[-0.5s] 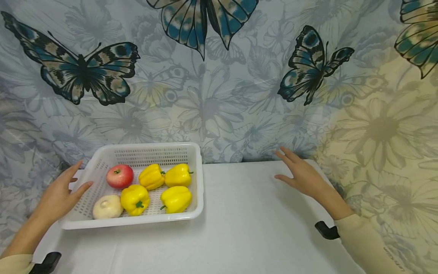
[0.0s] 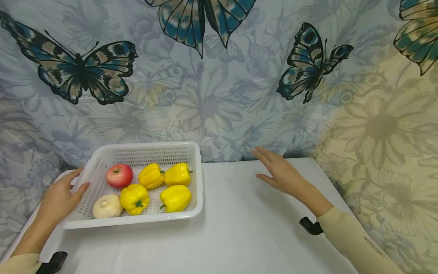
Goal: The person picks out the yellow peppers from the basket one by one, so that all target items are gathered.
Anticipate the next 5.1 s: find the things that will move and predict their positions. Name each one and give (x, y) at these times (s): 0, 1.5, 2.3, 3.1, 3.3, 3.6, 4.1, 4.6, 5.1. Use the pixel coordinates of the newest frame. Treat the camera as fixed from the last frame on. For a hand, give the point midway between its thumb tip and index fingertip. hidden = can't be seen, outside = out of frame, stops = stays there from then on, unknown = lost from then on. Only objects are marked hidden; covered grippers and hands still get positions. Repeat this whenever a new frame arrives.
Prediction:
yellow bell pepper: (176, 198) (176, 198) (176, 198) (176, 198) (173, 199) (172, 198) (167, 195) (174, 178) (186, 165)
right hand: (260, 164) (194, 179) (177, 196) (164, 204) (165, 204) (167, 204) (167, 195) (178, 178) (188, 168)

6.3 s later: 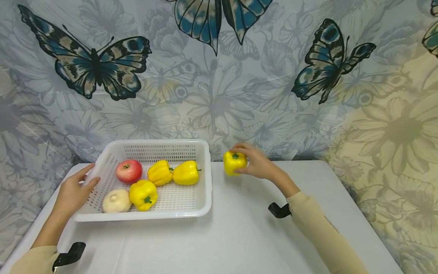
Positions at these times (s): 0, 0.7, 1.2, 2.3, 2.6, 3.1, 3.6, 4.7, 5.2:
yellow bell pepper: (235, 163) (236, 170) stops
right hand: (238, 163) (239, 169) (240, 171) (235, 164) (228, 162) (210, 161) (195, 167) (193, 172) (192, 171)

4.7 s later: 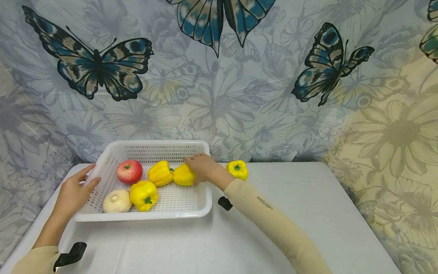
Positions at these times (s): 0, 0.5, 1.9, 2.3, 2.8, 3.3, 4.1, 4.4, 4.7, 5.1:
yellow bell pepper: (185, 174) (183, 174) (192, 161) (196, 156) (207, 151) (224, 148) (263, 147) (266, 157) (264, 165) (262, 171)
right hand: (193, 172) (192, 172) (193, 161) (199, 157) (208, 152) (225, 149) (265, 147) (269, 158) (268, 166) (265, 172)

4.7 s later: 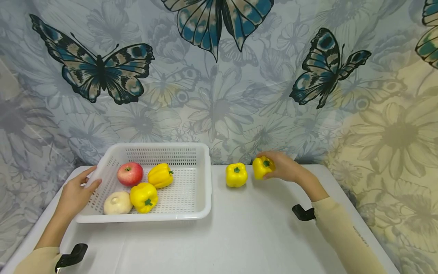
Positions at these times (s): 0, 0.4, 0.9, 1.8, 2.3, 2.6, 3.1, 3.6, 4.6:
right hand: (267, 168) (265, 174) (265, 174) (268, 172) (269, 167) (266, 163) (257, 158) (243, 158) (203, 161)

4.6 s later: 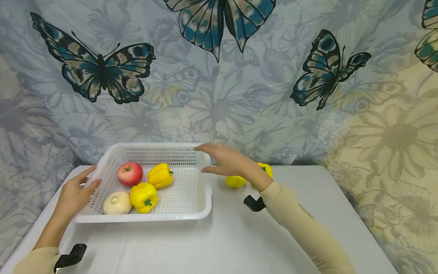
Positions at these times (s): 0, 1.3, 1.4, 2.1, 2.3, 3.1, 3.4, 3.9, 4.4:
right hand: (203, 161) (170, 157) (171, 158) (172, 171) (172, 172) (166, 174) (165, 175) (166, 173) (164, 171)

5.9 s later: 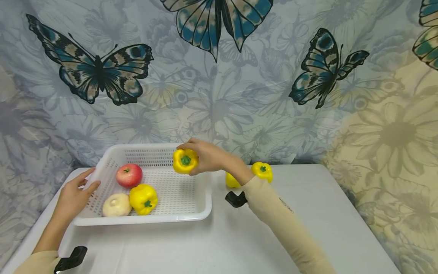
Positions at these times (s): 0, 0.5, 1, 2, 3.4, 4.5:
golden yellow bell pepper: (185, 160) (204, 151) (231, 150) (281, 154) (283, 174) (284, 175)
right hand: (188, 163) (208, 153) (234, 151) (288, 154) (290, 174) (281, 157)

